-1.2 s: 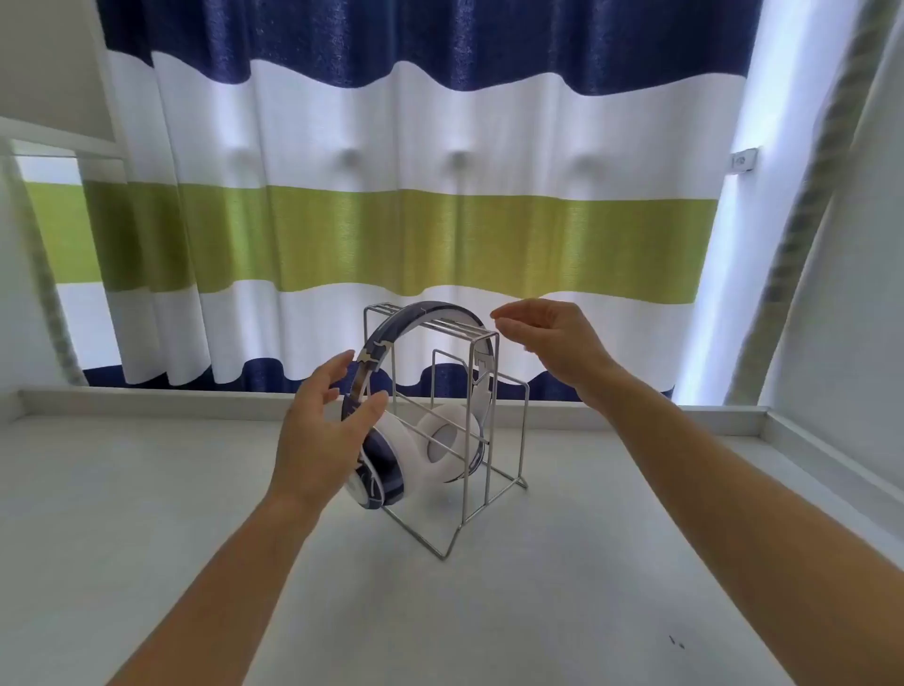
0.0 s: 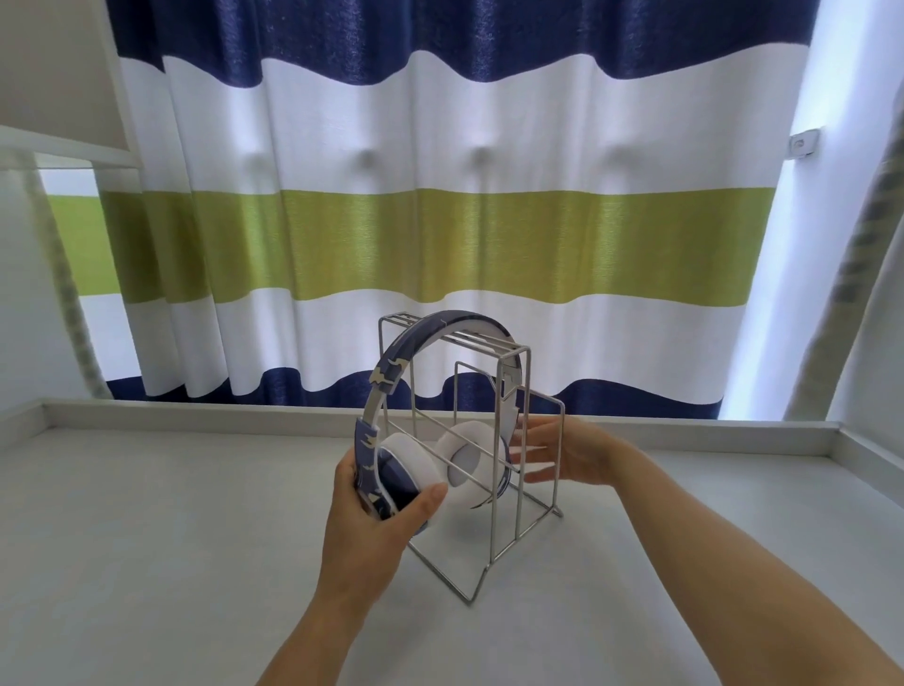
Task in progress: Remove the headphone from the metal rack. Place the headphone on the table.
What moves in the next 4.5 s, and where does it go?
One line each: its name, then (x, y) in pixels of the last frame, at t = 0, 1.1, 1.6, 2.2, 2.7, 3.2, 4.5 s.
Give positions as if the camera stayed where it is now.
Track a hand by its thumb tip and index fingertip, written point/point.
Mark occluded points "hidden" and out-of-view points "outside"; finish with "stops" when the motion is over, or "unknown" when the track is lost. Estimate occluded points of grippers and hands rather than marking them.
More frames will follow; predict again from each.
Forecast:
blue and white headphones: (436, 419) (437, 416) (454, 402) (461, 355) (447, 306) (449, 299) (306, 528)
left hand: (441, 489)/(387, 438) (433, 490)/(384, 442) (421, 484)/(385, 441) (420, 446)/(382, 399) (405, 405)/(372, 365) (402, 428)/(396, 379) (276, 581)/(282, 559)
right hand: (515, 442)/(499, 435) (486, 451)/(475, 456) (526, 416)/(522, 410) (539, 368)/(537, 357) (536, 316)/(537, 327) (550, 283)/(553, 333) (376, 573)/(392, 543)

